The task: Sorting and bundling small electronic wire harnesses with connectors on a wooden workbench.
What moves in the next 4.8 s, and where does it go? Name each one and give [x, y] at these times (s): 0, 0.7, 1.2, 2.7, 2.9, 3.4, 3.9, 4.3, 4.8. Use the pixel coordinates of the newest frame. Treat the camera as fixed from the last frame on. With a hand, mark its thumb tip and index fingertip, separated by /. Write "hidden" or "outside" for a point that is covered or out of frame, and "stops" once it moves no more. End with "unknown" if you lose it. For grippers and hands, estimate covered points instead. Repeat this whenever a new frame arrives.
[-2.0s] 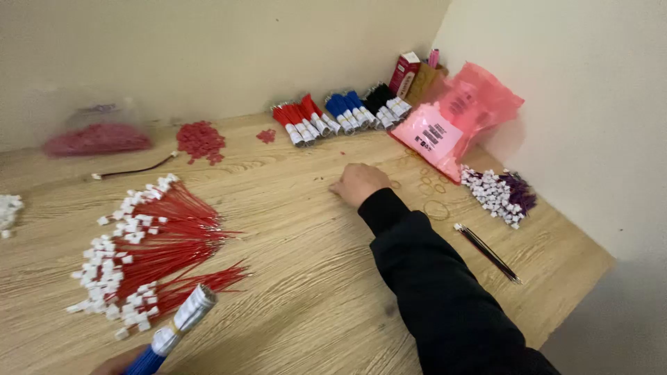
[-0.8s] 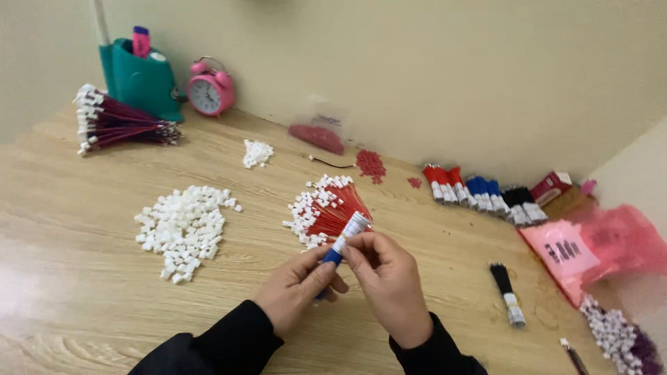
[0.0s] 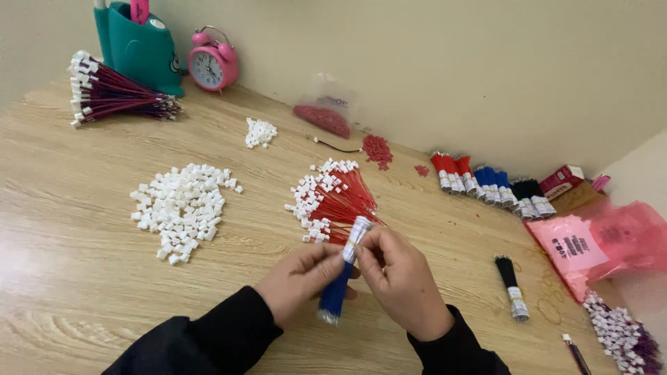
large blue wire bundle: [342, 271] [329, 245] [338, 254] [294, 260] [300, 267] [328, 275] [337, 262] [341, 267] [332, 293]
white paper wrapper: [356, 237] [337, 234] [351, 251] [310, 234] [312, 238] [341, 246] [354, 249] [364, 255] outside
yellow rubber band: [352, 244] [338, 250] [367, 238] hidden hidden hidden hidden hidden hidden
left hand: [341, 260]/[352, 258] [332, 253]/[343, 231] [340, 266]/[347, 244] [297, 244]/[309, 252] [306, 271]/[316, 257] [336, 280]/[341, 235] [336, 279]/[331, 222] [339, 279]/[335, 225] [328, 306]/[351, 261]
right hand: [357, 251]/[362, 257] [343, 266]/[347, 267] [370, 227]/[365, 234] [513, 265]/[514, 277] [544, 282]/[547, 290] [336, 252]/[336, 245] [354, 250]/[356, 224] [360, 265]/[362, 230] outside

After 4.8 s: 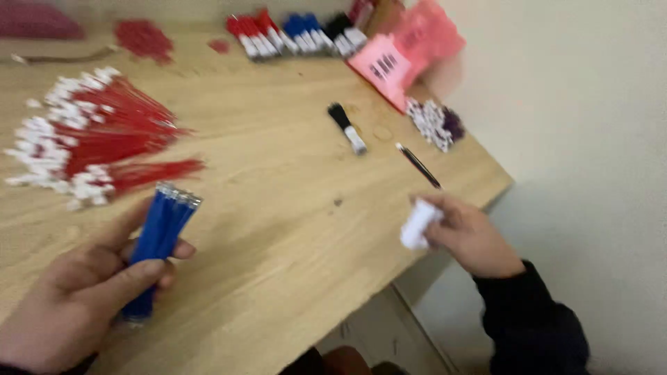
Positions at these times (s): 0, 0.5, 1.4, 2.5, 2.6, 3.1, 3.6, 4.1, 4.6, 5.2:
large blue wire bundle: [158, 250] [172, 259] [226, 212] [223, 183] [223, 183] [214, 187] [256, 168] [320, 162] [323, 171] [323, 171]
small bunch of blue wires: hidden hidden hidden [192, 210] [193, 210] [182, 207] [168, 217] [168, 216] [188, 217] [182, 144]
left hand: [159, 267]/[166, 201] [170, 274]/[170, 205] [208, 222]/[197, 142] [180, 196]/[191, 193] [182, 196]/[190, 196] [179, 196]/[183, 202] [162, 201]/[169, 201] [162, 201]/[170, 193] [185, 205]/[165, 177] [45, 208]/[37, 186]
right hand: [422, 230]/[413, 198] [417, 329]/[425, 307] [227, 226]/[239, 232] [217, 203]/[214, 216] [218, 206]/[218, 227] [213, 211]/[212, 210] [256, 187]/[261, 197] [323, 174]/[345, 165] [206, 195]/[200, 188] [161, 135]/[162, 146]

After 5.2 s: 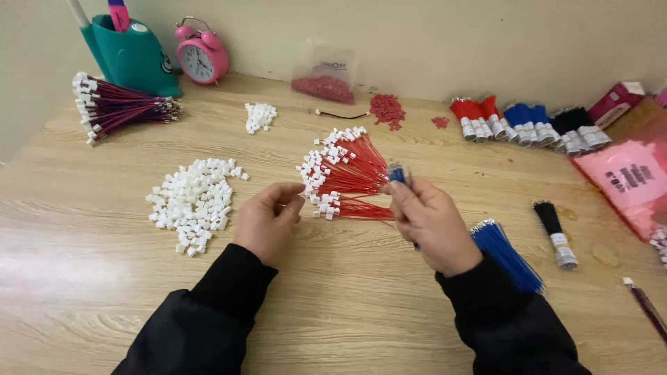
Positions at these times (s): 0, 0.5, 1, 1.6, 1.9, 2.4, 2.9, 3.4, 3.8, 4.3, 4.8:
small bunch of blue wires: [401, 193] [379, 137] [344, 173] [363, 170] [350, 171] [343, 175] [345, 180] [348, 172] [342, 178] [356, 165] [344, 178]
pile of red wires with white connectors: [344, 174] [345, 170] [329, 204] [332, 272] stops
left hand: [301, 203]/[303, 188] [345, 216]/[326, 165] [343, 258]/[327, 211] [325, 192]/[330, 186] [332, 204]/[330, 201] [315, 189]/[320, 179] [318, 186]/[320, 186] [313, 187]/[318, 175] stops
right hand: [391, 182]/[387, 189] [375, 140]/[382, 144] [345, 180]/[352, 175] [355, 177]/[358, 182] [343, 172]/[349, 191] [330, 178]/[338, 195] [331, 187]/[332, 189] [334, 175]/[334, 182] [332, 182]/[335, 188] [340, 168]/[340, 175] [334, 188]/[336, 191]

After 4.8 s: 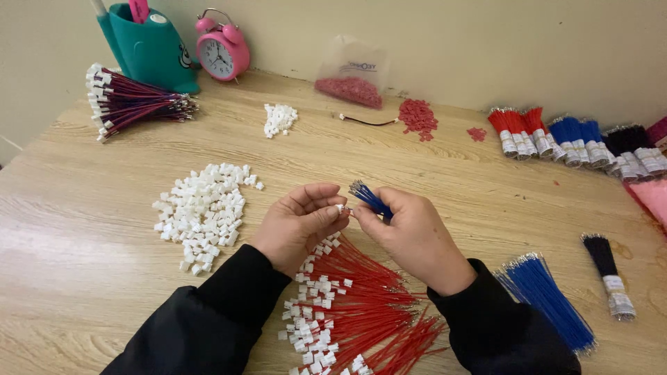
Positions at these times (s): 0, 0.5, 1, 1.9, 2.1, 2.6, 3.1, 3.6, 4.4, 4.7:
small bunch of blue wires: [372, 200] [371, 201] [373, 199] [420, 157] [410, 160] [363, 203] [364, 204] [369, 206] [380, 201] [376, 200]
red wire with white connector: [347, 209] [345, 209] [347, 210] [377, 208] [386, 211] [350, 198] stops
red wire with white connector: hidden hidden hidden hidden hidden hidden [383, 229] [354, 225] [357, 222] [353, 212]
left hand: [338, 211]/[337, 190] [338, 210]/[336, 191] [338, 210]/[337, 192] [338, 191]/[335, 174] [333, 203]/[339, 183] [337, 222]/[343, 221] [336, 214]/[344, 206] [343, 213]/[347, 208] [334, 208]/[339, 197] [339, 207]/[343, 198]
right hand: [359, 211]/[362, 215] [361, 214]/[362, 214] [363, 210]/[363, 214] [407, 163]/[399, 173] [407, 164]/[404, 175] [362, 212]/[361, 224] [358, 211]/[360, 223] [356, 216]/[360, 224] [370, 208]/[369, 206] [366, 206]/[363, 205]

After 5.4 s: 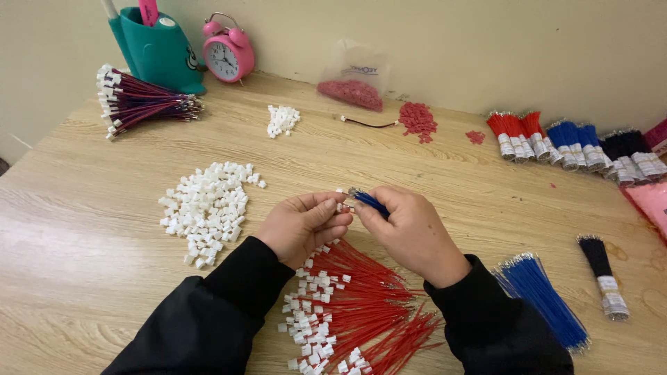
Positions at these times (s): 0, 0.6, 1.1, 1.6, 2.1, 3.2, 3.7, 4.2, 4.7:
small bunch of blue wires: [371, 203] [368, 204] [367, 206] [366, 203] [378, 188] [371, 205] stops
red wire with white connector: hidden hidden hidden hidden hidden [359, 229] [352, 215] [351, 212] [348, 210]
left hand: [335, 201]/[344, 198] [336, 202]/[344, 198] [338, 202]/[344, 200] [342, 201]/[347, 198] [345, 217]/[349, 199] [346, 217]/[345, 212] [344, 210]/[346, 207] [337, 202]/[342, 201] [340, 201]/[345, 201]
right hand: [363, 209]/[365, 215] [362, 210]/[367, 220] [360, 212]/[368, 218] [356, 206]/[358, 218] [372, 188]/[376, 199] [351, 212]/[354, 215] [357, 214]/[359, 211] stops

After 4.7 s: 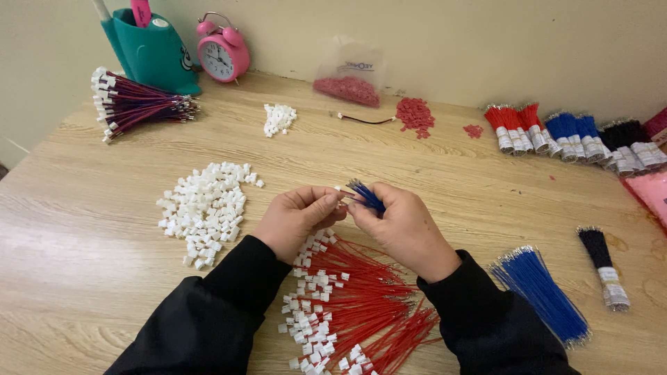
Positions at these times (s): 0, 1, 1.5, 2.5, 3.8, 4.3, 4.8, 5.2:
small bunch of blue wires: [368, 198] [397, 167] [357, 205] [359, 204] [376, 197] [378, 190] [379, 184] [377, 196]
red wire with white connector: [345, 206] [362, 209] [341, 215] hidden hidden hidden hidden hidden
red wire with white connector: hidden hidden hidden [344, 214] hidden hidden [355, 203] [349, 207]
left hand: [337, 197]/[342, 197] [333, 196]/[338, 193] [333, 232]/[338, 227] [341, 208]/[342, 205] [346, 199]/[351, 201] [351, 200]/[351, 201] [344, 196]/[345, 198] [336, 197]/[345, 197]
right hand: [354, 206]/[355, 206] [385, 166]/[379, 171] [351, 212]/[355, 220] [349, 212]/[351, 215] [352, 206]/[357, 207] unknown

